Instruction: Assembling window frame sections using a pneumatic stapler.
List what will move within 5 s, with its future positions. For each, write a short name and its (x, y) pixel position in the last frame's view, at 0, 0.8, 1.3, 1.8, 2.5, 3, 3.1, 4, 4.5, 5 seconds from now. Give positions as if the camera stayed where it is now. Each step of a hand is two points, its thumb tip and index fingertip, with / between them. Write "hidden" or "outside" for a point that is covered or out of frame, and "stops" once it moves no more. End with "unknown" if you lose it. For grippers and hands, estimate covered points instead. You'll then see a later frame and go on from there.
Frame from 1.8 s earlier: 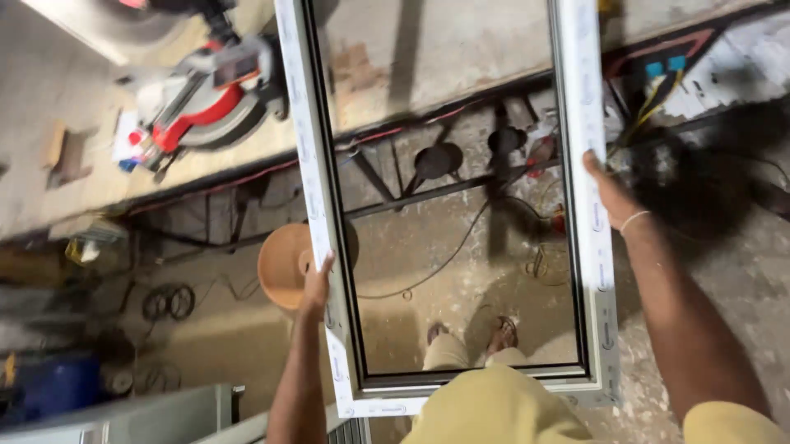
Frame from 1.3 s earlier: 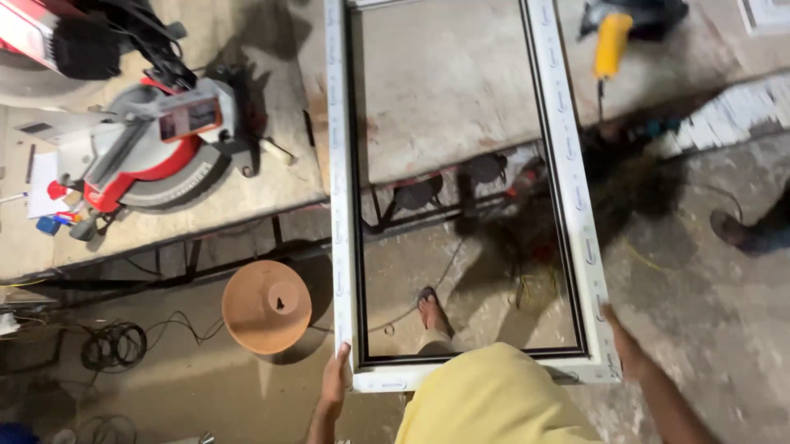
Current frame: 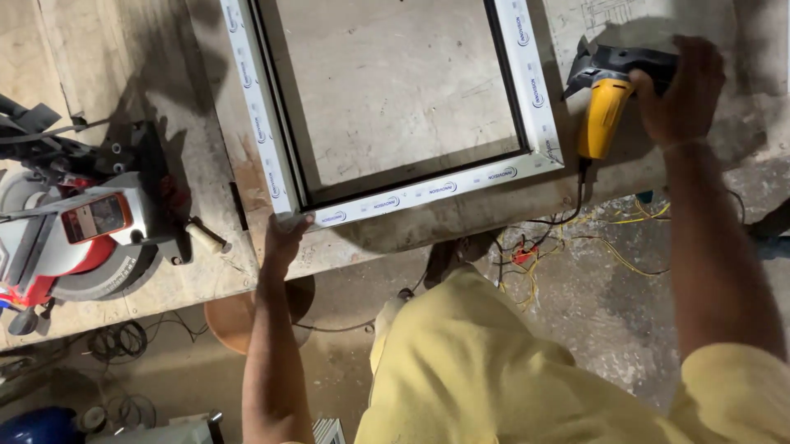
white outer window frame: (389, 86) (460, 110) (470, 170) (470, 170) (465, 151) (425, 185) stops
white inner window sash: (389, 86) (460, 110) (470, 170) (470, 170) (471, 155) hidden hidden hidden hidden hidden
yellow and black power tool: (617, 89) (666, 289) (530, 313) (482, 311) (492, 306) (476, 203) (472, 200) (461, 215) (454, 229) (453, 232)
left hand: (309, 219)/(292, 214) (348, 209)/(344, 195) (446, 242)/(441, 238) (422, 307)/(433, 288) (431, 191)/(442, 179) (445, 175)/(456, 162) (448, 174)/(444, 163) (474, 215)/(477, 184) (462, 245)/(469, 214) (454, 252)/(466, 225)
right hand: (640, 81)/(672, 59) (721, 275)/(713, 291) (590, 335)/(582, 332) (531, 312)/(522, 305) (529, 330)/(521, 327) (523, 217)/(508, 221) (515, 205)/(500, 208) (500, 206)/(489, 214) stops

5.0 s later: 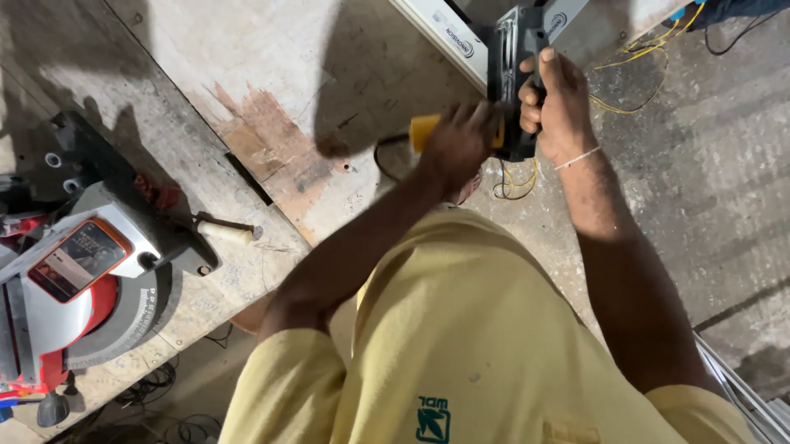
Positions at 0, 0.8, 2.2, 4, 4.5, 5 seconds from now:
white outer window frame: (479, 22) (479, 22) outside hidden outside outside
yellow and black power tool: (494, 105) (495, 98) (708, 118) outside outside outside
left hand: (485, 135)/(497, 93) (483, 126)/(500, 84) (238, 98)/(234, 118) outside outside (602, 7)/outside
right hand: (548, 48)/(528, 70) (557, 48)/(535, 69) (757, 118)/(738, 132) outside outside outside

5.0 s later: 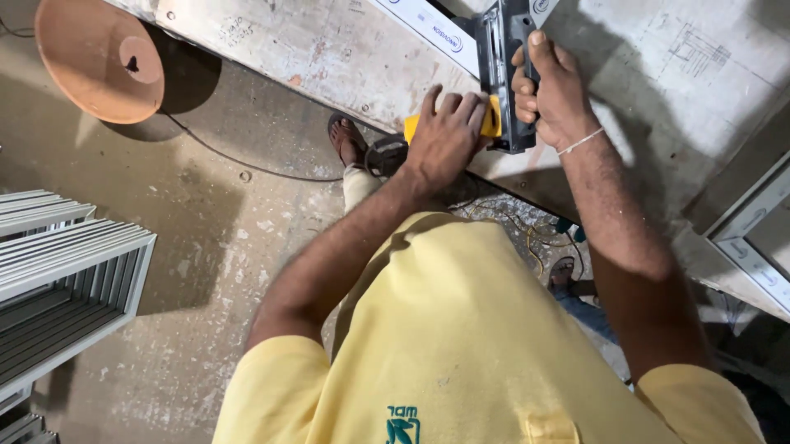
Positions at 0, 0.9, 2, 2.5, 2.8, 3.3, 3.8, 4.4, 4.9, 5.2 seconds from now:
white outer window frame: (463, 19) (463, 19) outside outside outside outside outside stops
yellow and black power tool: (491, 96) (535, 217) (542, 216) (545, 222) (549, 225) (507, 184) (484, 46) (469, 57) (469, 65) (469, 52)
left hand: (489, 141)/(484, 95) (441, 98)/(474, 82) outside outside outside (432, 96)/(438, 14) (439, 32)/(403, 16) (477, 74)/(458, 16) (479, 87)/(461, 31) (461, 54)/(455, 6)
right hand: (539, 32)/(520, 63) (575, 229)/(559, 237) (573, 227)/(558, 234) (581, 233)/(564, 239) (586, 241)/(568, 246) (557, 189)/(535, 200) (526, 11)/(509, 44) (512, 11)/(499, 45) stops

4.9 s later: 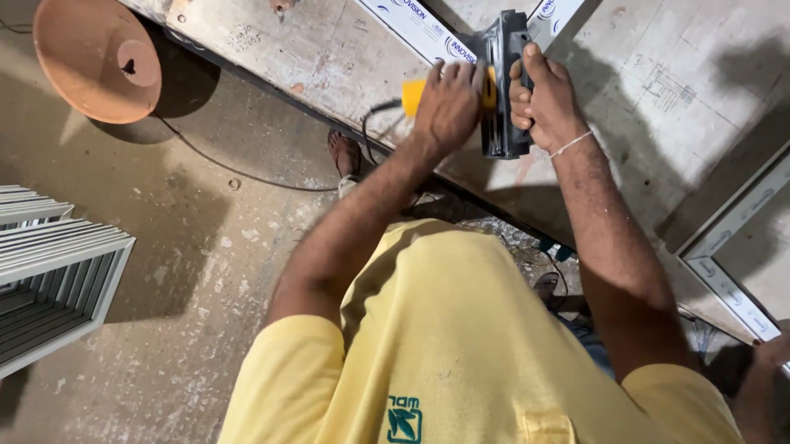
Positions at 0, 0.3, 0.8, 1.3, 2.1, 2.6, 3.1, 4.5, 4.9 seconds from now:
white outer window frame: (469, 19) (469, 19) (469, 19) (469, 19) (469, 19) (469, 19) outside (597, 14) (597, 14)
white inner window sash: (469, 19) (469, 19) (469, 19) (469, 19) (469, 19) (469, 19) outside (597, 14) (597, 14)
yellow and black power tool: (488, 89) (488, 77) (488, 85) (494, 108) (491, 76) (518, 235) (445, 241) (480, 133) (479, 143)
left hand: (493, 110)/(481, 57) (478, 78)/(477, 34) (476, 87)/(480, 46) (478, 139)/(487, 98) (489, 90)/(484, 30) outside outside (498, 91)/(509, 34) (467, 146)/(497, 133)
right hand: (533, 44)/(517, 75) (534, 42)/(518, 73) (535, 50)/(521, 80) (538, 55)/(524, 85) (538, 57)/(523, 85) (545, 245)/(528, 257) (464, 264)/(448, 273) (519, 165)/(490, 166) (526, 162)/(495, 165)

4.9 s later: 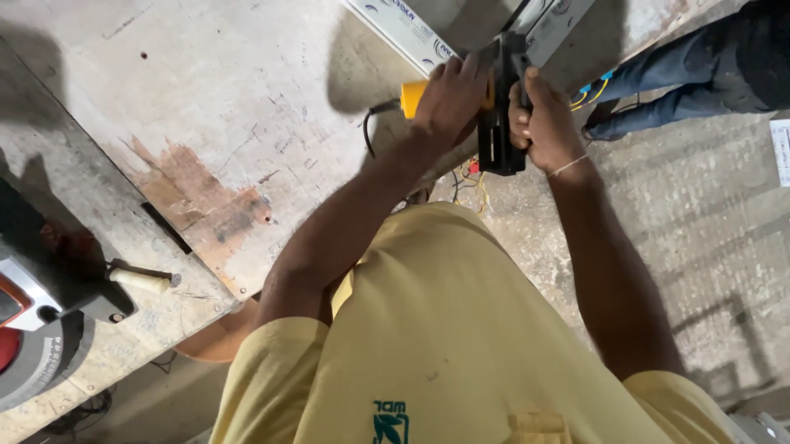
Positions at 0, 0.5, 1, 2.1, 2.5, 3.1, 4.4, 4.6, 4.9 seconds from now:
white outer window frame: (475, 22) (475, 22) (475, 22) (475, 22) (475, 22) (475, 22) outside outside outside
white inner window sash: (475, 22) (475, 22) (475, 22) (475, 22) (475, 22) (475, 22) outside outside outside
yellow and black power tool: (484, 101) (484, 117) (485, 118) (481, 100) (484, 124) (478, 111) (561, 223) (560, 223) (549, 242)
left hand: (476, 108)/(481, 75) (479, 140)/(482, 106) (481, 150)/(480, 121) (475, 97)/(476, 73) (483, 168)/(481, 128) (472, 141)/(470, 106) (447, 111)/(449, 122) (371, 85)/(352, 38) (273, 31)/outside
right hand: (533, 70)/(515, 99) (532, 72)/(514, 102) (532, 70)/(515, 101) (532, 71)/(514, 99) (531, 74)/(515, 103) (527, 68)/(511, 100) (572, 225)/(568, 240) (572, 228)/(569, 240) (569, 240)/(561, 255)

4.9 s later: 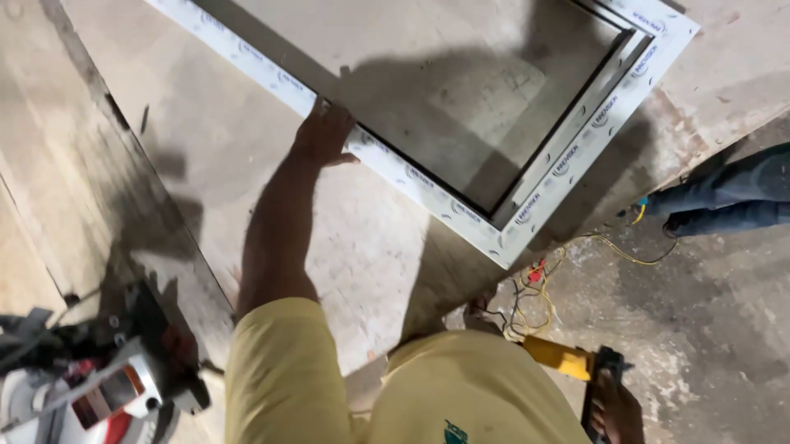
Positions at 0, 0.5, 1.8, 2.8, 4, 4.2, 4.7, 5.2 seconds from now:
white inner window sash: (432, 80) (433, 66) (359, 104) (415, 144) (437, 162) stops
yellow and black power tool: (583, 370) (567, 354) (588, 337) (474, 207) (476, 222) (472, 216) (470, 213) (458, 199)
left hand: (357, 164)/(352, 119) (444, 199)/(426, 156) (469, 238)/(443, 192) (425, 197)/(422, 184) (490, 253)/(474, 223) (482, 235)/(470, 212) (477, 230)/(466, 209) (463, 198)/(444, 177)
right hand: (604, 373)/(596, 387) (585, 363)/(575, 371) (602, 341)/(601, 357) (500, 188)/(496, 207) (485, 173)/(488, 192) stops

